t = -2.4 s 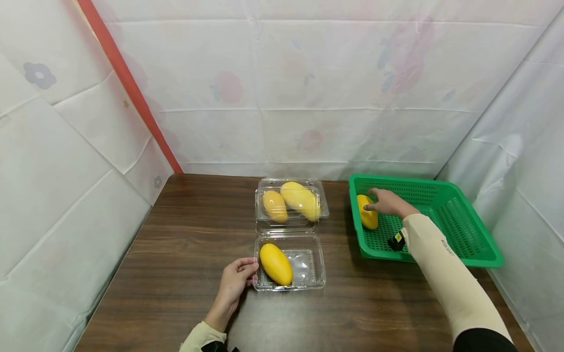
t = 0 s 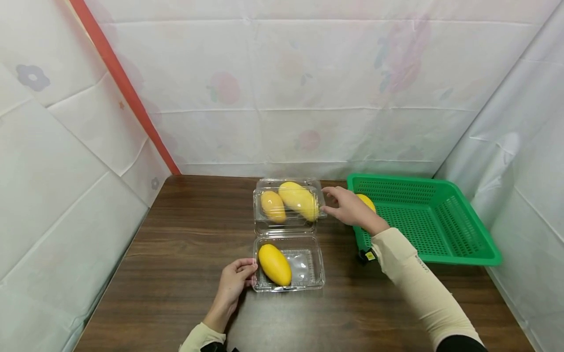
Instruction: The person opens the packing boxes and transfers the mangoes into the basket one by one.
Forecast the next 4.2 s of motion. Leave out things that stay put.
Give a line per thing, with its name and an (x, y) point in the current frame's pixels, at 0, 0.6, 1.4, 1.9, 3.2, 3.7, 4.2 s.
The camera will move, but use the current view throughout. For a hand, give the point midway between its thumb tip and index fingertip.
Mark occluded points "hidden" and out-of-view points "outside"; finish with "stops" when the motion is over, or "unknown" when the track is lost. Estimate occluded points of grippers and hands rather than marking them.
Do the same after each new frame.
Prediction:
right hand: (314, 200) (298, 212) (279, 231) (271, 246) (262, 262) stops

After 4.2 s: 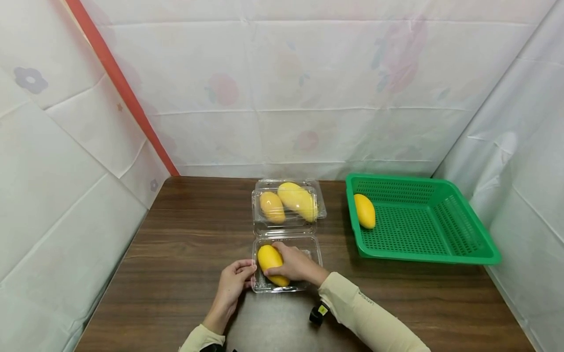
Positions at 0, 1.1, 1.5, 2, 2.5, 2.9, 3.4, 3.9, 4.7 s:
yellow mango: (274, 265) (276, 265) (277, 266) (278, 264) (280, 262) (283, 261) (285, 259) (286, 254) (289, 249)
right hand: (260, 260) (261, 261) (263, 261) (264, 258) (266, 257) (268, 256) (271, 253) (273, 247) (275, 243)

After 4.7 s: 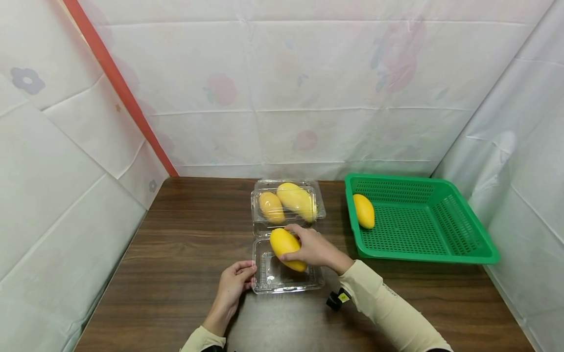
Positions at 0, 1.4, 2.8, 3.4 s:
yellow mango: (288, 249) (299, 234) (325, 217) (338, 207)
right hand: (274, 244) (286, 227) (314, 209) (328, 198)

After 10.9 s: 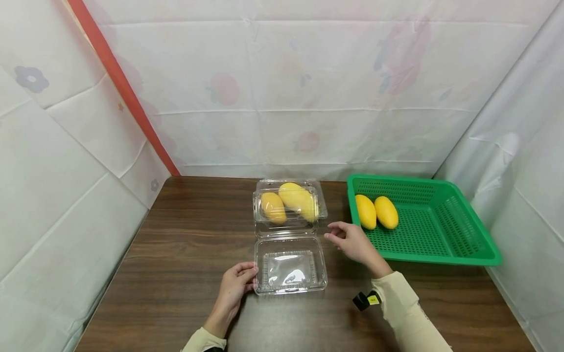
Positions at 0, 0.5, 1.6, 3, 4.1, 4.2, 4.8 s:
clear plastic clamshell box: (289, 246) (290, 247) (290, 250) (215, 241) (191, 218) stops
left hand: (250, 268) (251, 268) (251, 263) (174, 251) (149, 229) stops
right hand: (319, 233) (313, 245) (313, 253) (237, 247) (208, 229) (208, 229) (212, 232)

